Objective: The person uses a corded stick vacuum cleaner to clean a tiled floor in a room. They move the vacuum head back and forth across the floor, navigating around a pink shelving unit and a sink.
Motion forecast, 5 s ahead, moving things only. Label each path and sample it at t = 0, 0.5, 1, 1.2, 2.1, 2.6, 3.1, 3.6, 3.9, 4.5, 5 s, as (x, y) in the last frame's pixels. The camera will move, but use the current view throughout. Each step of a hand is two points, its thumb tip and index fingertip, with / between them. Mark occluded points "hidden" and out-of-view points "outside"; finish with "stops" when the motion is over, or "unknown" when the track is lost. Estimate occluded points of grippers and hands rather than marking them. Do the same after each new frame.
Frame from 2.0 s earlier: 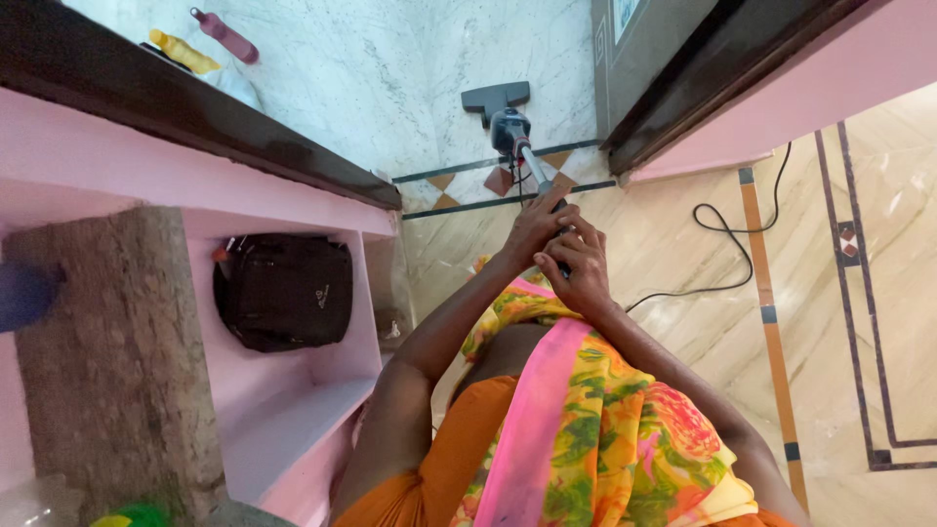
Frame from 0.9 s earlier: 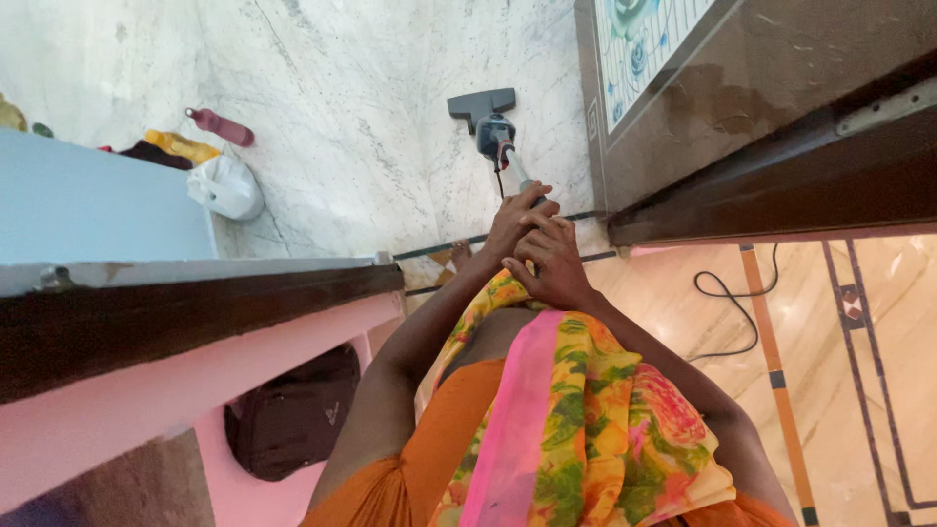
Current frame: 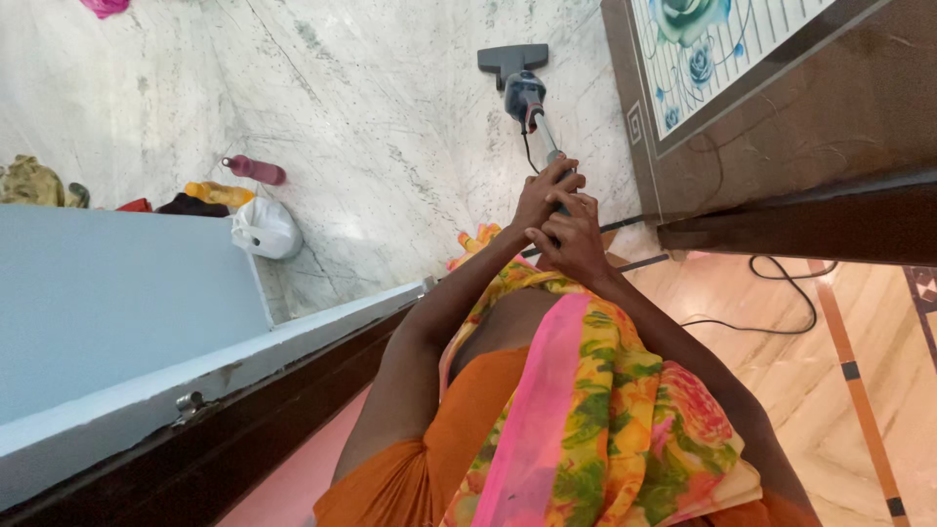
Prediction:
gray corded stick vacuum cleaner: (524, 98) (545, 161) (524, 142) (520, 126) (534, 138) (522, 104) (557, 171) (544, 137) (529, 113) (557, 164) (536, 133)
left hand: (579, 193)/(579, 184) (629, 246)/(614, 226) (604, 198)/(604, 185) (611, 196)/(592, 176) (611, 230)/(617, 212) (592, 205)/(598, 191) (654, 262)/(660, 253) (630, 235)/(635, 225) (610, 222)/(612, 214) (652, 259)/(658, 246) (614, 231)/(620, 220)
right hand: (528, 233)/(548, 240) (564, 304)/(587, 294) (556, 251)/(579, 253) (546, 237)/(568, 234) (578, 281)/(593, 277) (560, 247)/(571, 242) (620, 309)/(629, 301) (600, 276)/(607, 269) (577, 263)/(585, 256) (626, 299)/(633, 284) (582, 267)/(586, 259)

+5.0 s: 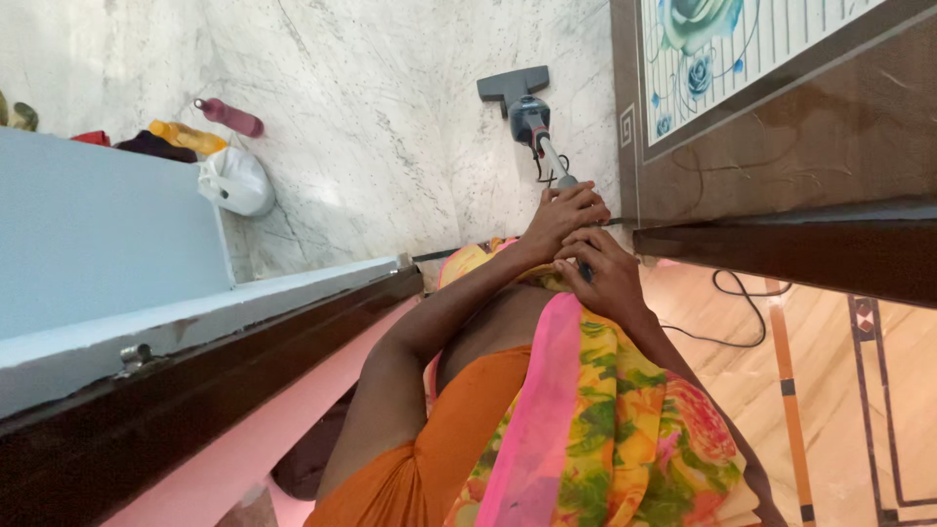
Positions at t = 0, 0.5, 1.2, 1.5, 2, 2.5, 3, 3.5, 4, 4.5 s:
gray corded stick vacuum cleaner: (530, 122) (520, 66) (531, 12) outside outside outside (546, 59) (536, 26) outside (532, 4)
left hand: (593, 231)/(600, 221) (567, 194)/(574, 183) (587, 131)/(590, 117) (591, 107)/(594, 94) (586, 90)/(590, 80) (582, 101)/(585, 88) (639, 200)/(652, 181) (621, 164)/(633, 148) (577, 103)/(592, 87) (600, 152)/(614, 132)
right hand: (559, 264)/(564, 256) (534, 216)/(541, 210) (560, 153)/(565, 143) (568, 139)/(571, 126) (558, 93)/(563, 82) (567, 114)/(563, 110) (632, 208)/(627, 200) (606, 165)/(602, 158) (556, 94)/(553, 89) (587, 145)/(587, 136)

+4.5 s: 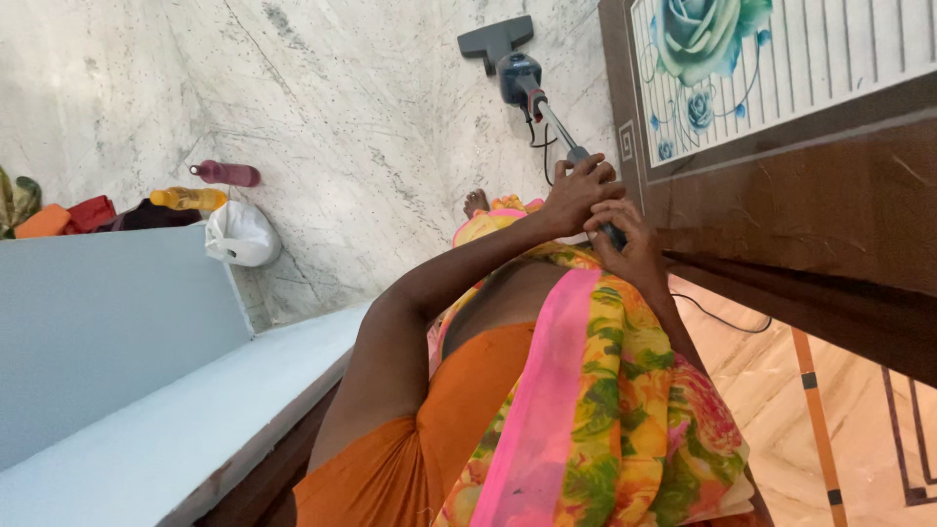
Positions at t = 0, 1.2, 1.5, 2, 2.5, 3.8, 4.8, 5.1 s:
gray corded stick vacuum cleaner: (521, 82) (521, 90) (521, 96) (547, 152) (557, 236) (696, 434) (578, 329) (568, 324)
left hand: (604, 213)/(618, 193) (611, 212)/(625, 195) (614, 211)/(630, 192) (632, 268)/(647, 253) (621, 340)/(630, 332) outside/(802, 522) (694, 413)/(697, 402) (641, 409)/(649, 402)
right hand: (591, 231)/(591, 223) (593, 234)/(597, 228) (597, 235)/(600, 228) (622, 297)/(625, 289) (610, 395)/(614, 385) outside (709, 459)/(709, 455) (651, 472)/(655, 463)

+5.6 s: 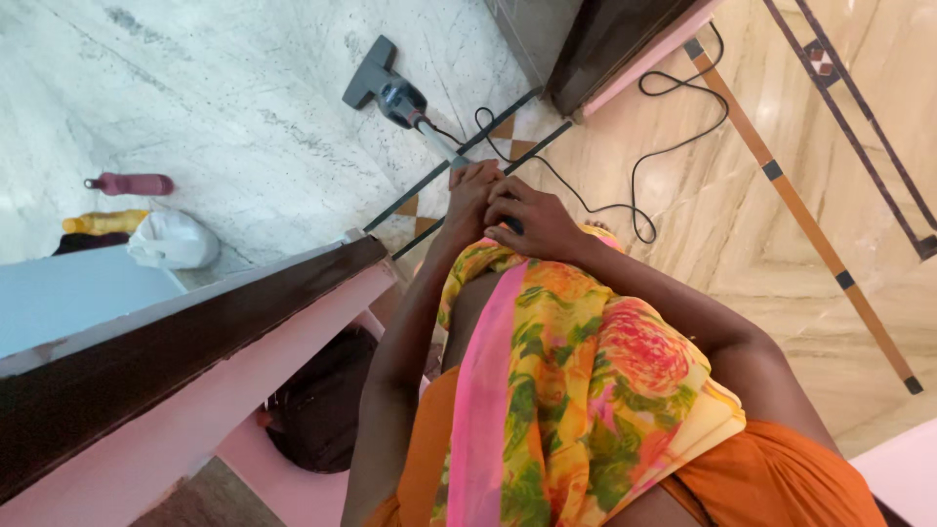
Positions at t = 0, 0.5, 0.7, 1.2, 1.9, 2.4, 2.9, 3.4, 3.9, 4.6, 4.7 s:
gray corded stick vacuum cleaner: (404, 105) (418, 90) (453, 103) (604, 152) (561, 140) (512, 182) (614, 293) (678, 323) (649, 283) (711, 321) (702, 315)
left hand: (508, 203)/(508, 189) (496, 203)/(500, 195) (521, 207)/(528, 198) (634, 242)/(637, 227) (640, 248)/(638, 197) (666, 288)/(646, 254) (779, 387)/(781, 363) (819, 383)/(839, 367) (780, 335)/(796, 322) (830, 384)/(851, 372) (810, 374)/(835, 360)
right hand: (491, 236)/(494, 223) (512, 245)/(505, 214) (543, 245)/(536, 209) (662, 260)/(655, 228) (643, 251)/(635, 209) (596, 252)/(583, 263) (707, 356)/(674, 332) (740, 347)/(703, 341) (690, 304)/(665, 300) (731, 361)/(708, 357) (708, 350)/(690, 347)

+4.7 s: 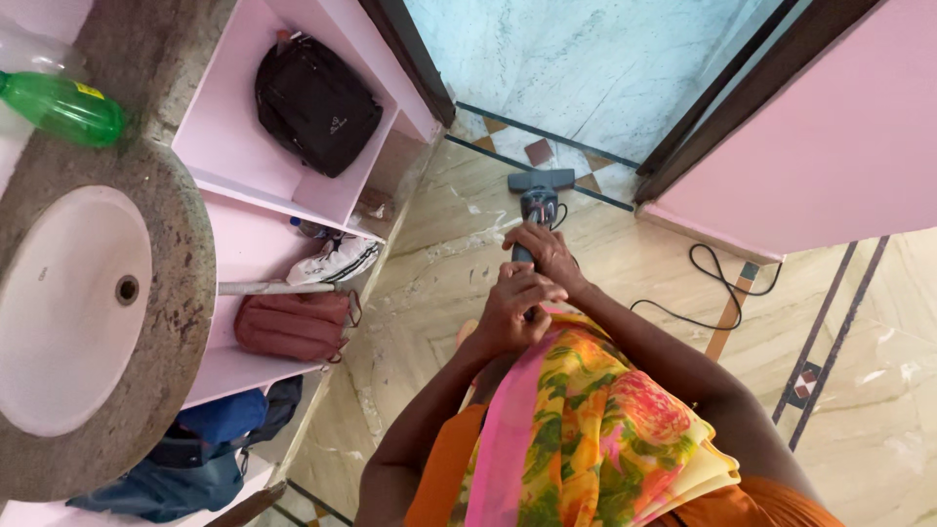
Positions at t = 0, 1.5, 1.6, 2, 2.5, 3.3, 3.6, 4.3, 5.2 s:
gray corded stick vacuum cleaner: (539, 208) (565, 203) (564, 191) (559, 177) (574, 268) (611, 390) (653, 377) (749, 373) (572, 230)
left hand: (538, 305)/(560, 296) (585, 317)/(599, 309) (583, 311)/(599, 303) (591, 311)/(606, 304) (618, 400)/(635, 397) outside (740, 523)/(767, 521) (900, 500)/outside (709, 310)/(724, 303)
right hand: (513, 267)/(508, 247) (540, 279)/(534, 261) (541, 276)/(536, 258) (552, 273)/(545, 258) (573, 354)/(563, 338) (609, 461)/(600, 449) (657, 465)/(654, 446) (787, 463)/(788, 433) (630, 300)/(628, 278)

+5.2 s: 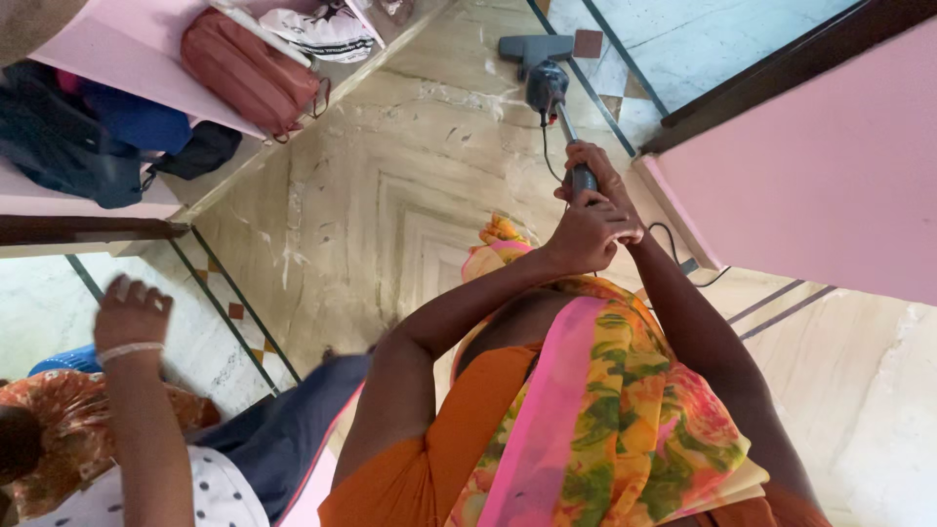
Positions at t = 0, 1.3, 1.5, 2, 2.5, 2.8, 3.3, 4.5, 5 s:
gray corded stick vacuum cleaner: (548, 88) (622, 278) (623, 271) (563, 151) (527, 73) (550, 125) (627, 252) (667, 522) (741, 486)
left hand: (617, 239)/(632, 237) (710, 396)/(735, 389) (709, 388)/(734, 385) (654, 269)/(680, 260) (596, 208)/(609, 201) (620, 248)/(637, 243) (696, 391)/(721, 389) outside outside
right hand: (558, 192)/(568, 167) (645, 362)/(649, 337) (638, 353)/(646, 325) (582, 234)/(591, 204) (540, 181)/(545, 149) (559, 221)/(562, 181) (629, 350)/(638, 325) outside outside

